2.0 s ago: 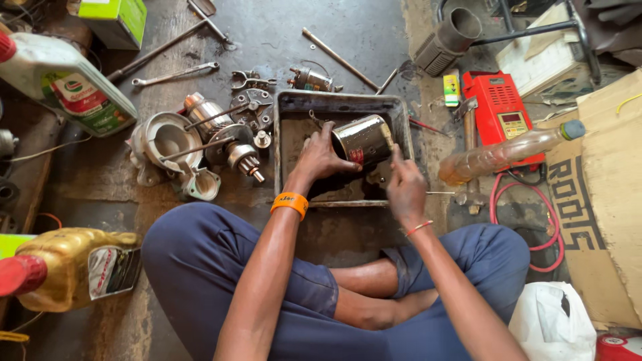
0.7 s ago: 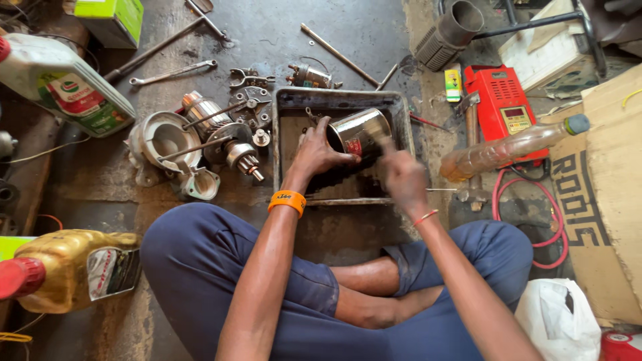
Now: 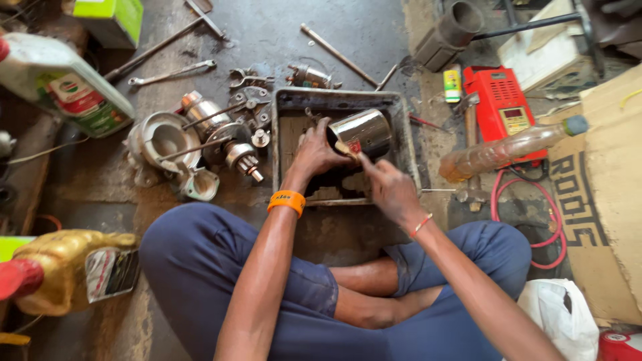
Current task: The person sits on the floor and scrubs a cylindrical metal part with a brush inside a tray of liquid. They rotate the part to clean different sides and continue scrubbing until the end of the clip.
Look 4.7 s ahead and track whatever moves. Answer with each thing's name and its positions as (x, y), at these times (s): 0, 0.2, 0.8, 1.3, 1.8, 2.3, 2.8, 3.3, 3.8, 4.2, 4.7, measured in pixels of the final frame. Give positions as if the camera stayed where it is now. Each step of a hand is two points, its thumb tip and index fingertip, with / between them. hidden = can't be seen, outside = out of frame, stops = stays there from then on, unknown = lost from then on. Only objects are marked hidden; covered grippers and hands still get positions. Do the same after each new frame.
small scrubbing brush: (349, 152) (345, 148) (384, 124) (339, 143) (342, 140) (338, 135) (389, 184) (370, 175) (370, 132) (350, 139) (348, 138)
right hand: (378, 167)/(366, 152) (373, 165)/(363, 146) (384, 153)/(372, 136) (358, 163)/(348, 148) (371, 151)/(362, 147) (369, 146)/(358, 135) (403, 189)/(395, 176) (383, 184)/(371, 172) (382, 154)/(376, 144) (373, 160)/(361, 137) (371, 159)/(359, 137)

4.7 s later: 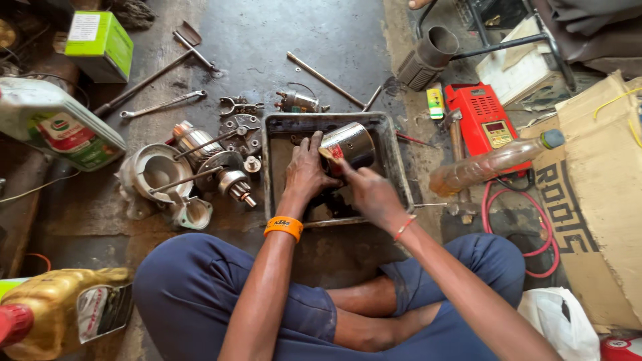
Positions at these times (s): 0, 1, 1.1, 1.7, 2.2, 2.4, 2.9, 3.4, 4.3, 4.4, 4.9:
small scrubbing brush: (333, 158) (364, 147) (339, 158) (335, 153) (316, 144) (327, 158) (333, 171) (327, 156) (376, 175) (379, 150) (366, 161)
left hand: (336, 183)/(316, 129) (336, 184)/(314, 129) (336, 185)/(309, 130) (333, 184)/(306, 133) (334, 181)/(305, 135) (336, 183)/(303, 133) (334, 180)/(302, 132) (332, 184)/(303, 134) (334, 181)/(303, 127) stops
right hand: (357, 178)/(344, 157) (369, 168)/(360, 148) (356, 178)/(346, 156) (347, 170)/(337, 152) (336, 166)/(329, 158) (351, 183)/(337, 162) (355, 192)/(341, 171) (348, 172)/(337, 154) (394, 192)/(385, 181) (401, 175)/(392, 170) (381, 175)/(376, 156)

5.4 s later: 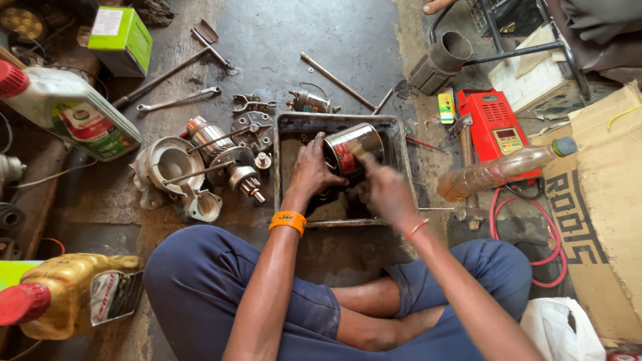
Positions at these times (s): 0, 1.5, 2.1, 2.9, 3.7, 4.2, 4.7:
small scrubbing brush: (361, 153) (376, 147) (359, 158) (382, 141) (372, 136) (350, 143) (342, 166)
right hand: (375, 173)/(369, 151) (377, 171)/(372, 149) (374, 176)/(366, 154) (383, 162)/(380, 145) (375, 163)/(368, 160) (361, 168)/(355, 151) (362, 182)/(354, 164)

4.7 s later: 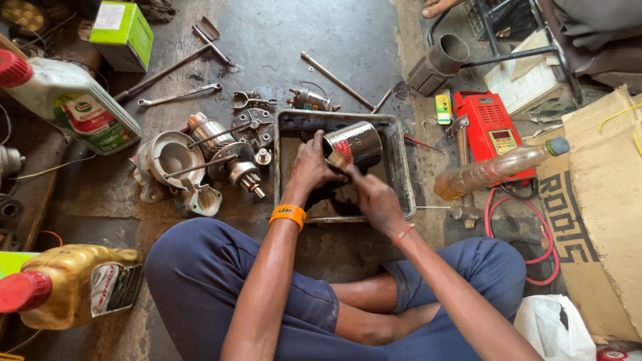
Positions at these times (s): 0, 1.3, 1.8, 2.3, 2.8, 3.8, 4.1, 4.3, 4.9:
small scrubbing brush: (342, 163) (373, 148) (369, 148) (361, 146) (358, 147) (339, 159) (368, 139) (374, 143) (346, 148)
right hand: (362, 179)/(354, 162) (374, 167)/(372, 149) (373, 171)/(371, 149) (368, 165)/(367, 146) (366, 171)/(363, 151) (356, 181)/(348, 160) (371, 166)/(372, 140) (374, 164)/(369, 138) (356, 165)/(351, 145)

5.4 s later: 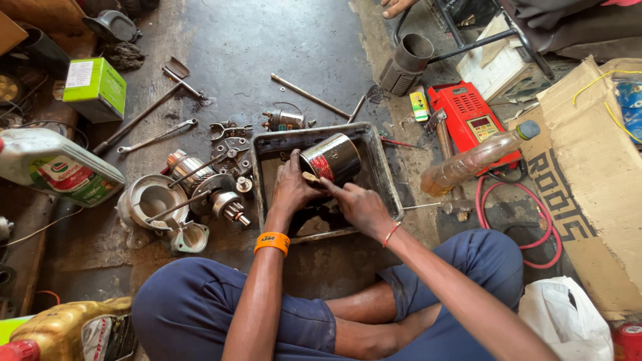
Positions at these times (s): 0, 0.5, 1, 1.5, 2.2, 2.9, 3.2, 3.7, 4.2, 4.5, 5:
small scrubbing brush: (315, 179) (343, 190) (342, 201) (321, 174) (326, 164) (330, 171) (325, 174) (316, 181) (326, 174) (348, 162) (353, 153)
right hand: (343, 196)/(326, 174) (361, 201)/(353, 190) (358, 209)/(351, 201) (345, 186)/(338, 176) (346, 180)/(337, 161) (348, 191)/(341, 176) (349, 185)/(345, 183) (345, 193)/(330, 175) (349, 186)/(340, 172) (351, 178)/(346, 164) (357, 181)/(354, 167)

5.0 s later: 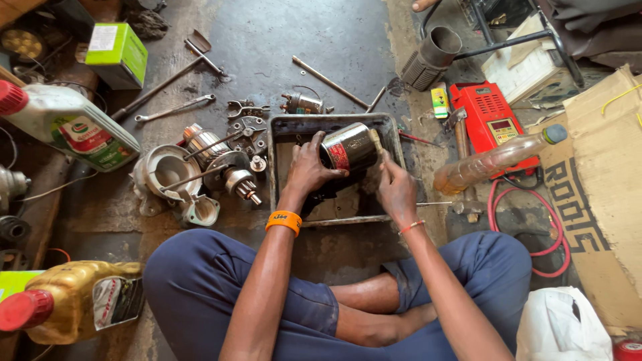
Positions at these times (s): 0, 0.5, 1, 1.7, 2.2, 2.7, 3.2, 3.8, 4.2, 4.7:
small scrubbing brush: (377, 142) (333, 168) (347, 157) (344, 161) (345, 158) (346, 156) (351, 155) (368, 151) (356, 155) (352, 151)
right hand: (378, 172)/(376, 158) (353, 190)/(345, 173) (372, 177)/(363, 150) (367, 179)/(355, 154) (370, 173)/(357, 152) (368, 176)/(359, 156) (372, 175)/(364, 152) (372, 167)/(371, 148) (370, 179)/(364, 159) (365, 172)/(360, 153)

